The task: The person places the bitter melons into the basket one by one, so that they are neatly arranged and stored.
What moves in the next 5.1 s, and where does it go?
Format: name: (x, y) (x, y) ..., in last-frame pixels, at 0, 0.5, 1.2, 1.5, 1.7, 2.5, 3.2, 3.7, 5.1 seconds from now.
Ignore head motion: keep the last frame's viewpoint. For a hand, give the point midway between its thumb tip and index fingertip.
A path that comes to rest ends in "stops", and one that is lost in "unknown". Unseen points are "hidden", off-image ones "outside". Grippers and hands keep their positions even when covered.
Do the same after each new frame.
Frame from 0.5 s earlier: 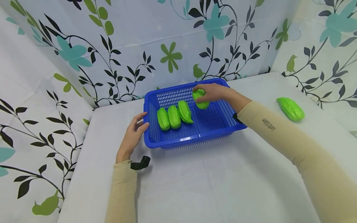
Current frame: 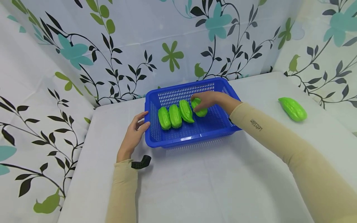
green bitter melon: (293, 109) (293, 109) (293, 109) (293, 109) (293, 109) (293, 109) (293, 108) (294, 107) (250, 86)
right hand: (190, 106) (189, 111) (189, 108) (193, 102) (197, 99) (244, 96) (282, 104) (287, 107) (243, 84)

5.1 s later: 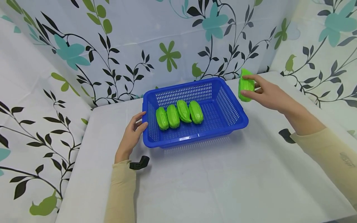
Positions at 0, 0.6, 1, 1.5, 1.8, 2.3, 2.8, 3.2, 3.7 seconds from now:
green bitter melon: (246, 85) (226, 86) (217, 90) (211, 92) (207, 91) (205, 99) (206, 105) (207, 108) hidden
right hand: (239, 84) (219, 86) (208, 92) (202, 94) (198, 91) (196, 100) (197, 106) (198, 108) unknown

